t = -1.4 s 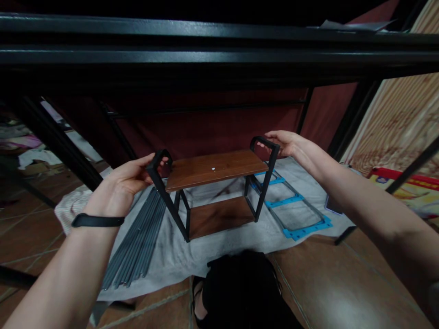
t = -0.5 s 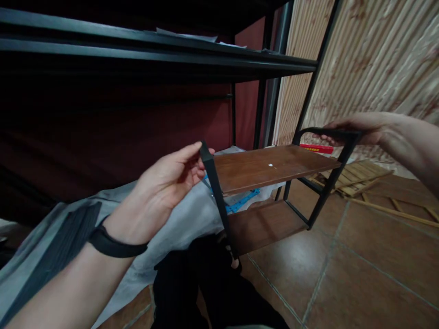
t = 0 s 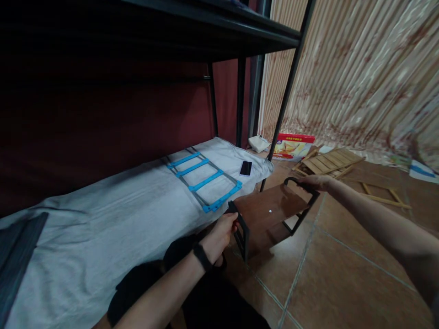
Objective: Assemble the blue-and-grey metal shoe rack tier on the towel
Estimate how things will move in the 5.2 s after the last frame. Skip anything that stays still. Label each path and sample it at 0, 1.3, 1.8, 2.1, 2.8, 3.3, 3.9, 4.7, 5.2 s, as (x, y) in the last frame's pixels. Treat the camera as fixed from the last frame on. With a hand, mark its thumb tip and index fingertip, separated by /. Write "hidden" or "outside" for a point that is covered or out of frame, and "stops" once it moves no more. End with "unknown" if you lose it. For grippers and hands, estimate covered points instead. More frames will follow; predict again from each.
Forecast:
wooden two-tier shelf with black handles: (270, 219) (256, 210) (258, 213) (256, 213) (234, 216) stops
blue-and-grey ladder-like side frame: (202, 176) (202, 176) (202, 176) (202, 176) (202, 176) (202, 176) (202, 176) (206, 181) (191, 180)
left hand: (241, 213)/(240, 217) (246, 223)/(245, 226) (241, 228)/(239, 227) (220, 225)/(221, 233) (115, 254)/(118, 254) (59, 291)/(45, 291) (77, 270)/(74, 265) (138, 244)/(147, 235) (136, 247)/(146, 239)

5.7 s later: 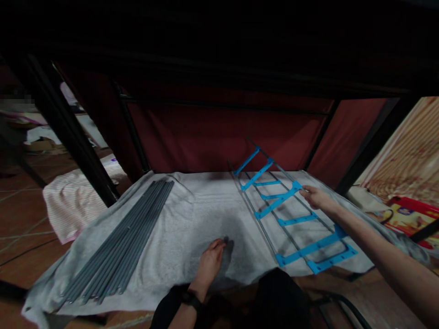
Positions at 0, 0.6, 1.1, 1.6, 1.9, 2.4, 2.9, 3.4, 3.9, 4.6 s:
blue-and-grey ladder-like side frame: (276, 197) (262, 202) (251, 210) (246, 217) (243, 219) stops
grey metal rod: hidden hidden hidden hidden hidden (157, 223) (200, 172) (210, 148) (218, 146) (236, 141)
left hand: (220, 249)/(227, 246) (219, 248)/(225, 243) (210, 245)/(217, 240) (152, 243)/(155, 239) (144, 245)/(146, 245) (152, 241)/(150, 239) (210, 198)/(204, 209) (226, 194)/(221, 204) (230, 197)/(223, 207) (236, 203)/(230, 213)
right hand: (297, 192)/(298, 192) (280, 198)/(284, 196) (276, 211)/(278, 210) (269, 223)/(272, 225) (265, 225)/(268, 230) (268, 226)/(269, 222) (249, 228)/(245, 221) (247, 224)/(242, 219) stops

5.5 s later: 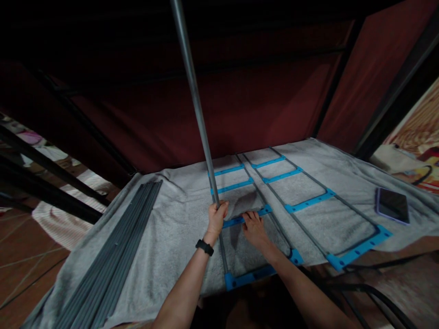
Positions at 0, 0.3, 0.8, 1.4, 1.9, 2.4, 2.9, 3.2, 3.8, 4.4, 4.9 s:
grey metal rod: (199, 114) (196, 111) (205, 166) stops
grey metal rod: hidden hidden hidden (141, 236) (173, 166) (153, 117) (165, 110) (168, 106) (178, 102) (184, 103) (184, 102)
left hand: (228, 203)/(223, 214) (227, 202)/(224, 214) (165, 231)/(169, 227) (141, 247)/(142, 246) (185, 188)/(180, 199) (199, 158)/(197, 165) (201, 151)/(199, 155) (203, 150)/(201, 155) (208, 150)/(205, 156) (210, 151)/(207, 157) (212, 152)/(207, 158)
right hand: (246, 224)/(241, 217) (245, 224)/(241, 217) (246, 224)/(241, 217) (245, 224)/(240, 218) (244, 223)/(240, 217) (244, 221)/(239, 215) (240, 222)/(236, 215) (239, 222)/(235, 215) (238, 221)/(235, 215) (236, 222)/(235, 216) (235, 222)/(234, 215)

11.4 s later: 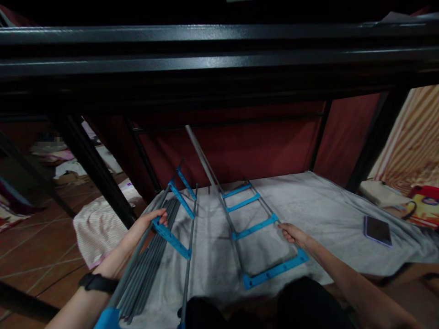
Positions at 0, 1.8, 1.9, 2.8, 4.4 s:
blue-and-grey ladder-like side frame: (254, 224) (305, 202) (307, 203) stops
blue-and-grey ladder-like side frame: (173, 236) (186, 229) (186, 230) (187, 235) (186, 237)
grey metal rod: (219, 196) (247, 235) (249, 237) (252, 240) (251, 240)
grey metal rod: (208, 172) (236, 194) (237, 196) stops
left hand: (167, 211)/(166, 216) (188, 207)/(185, 211) unknown
right hand: (278, 227)/(280, 231) (318, 195)/(324, 197) (318, 195)/(326, 198) (316, 197)/(326, 201) (321, 199)/(325, 202)

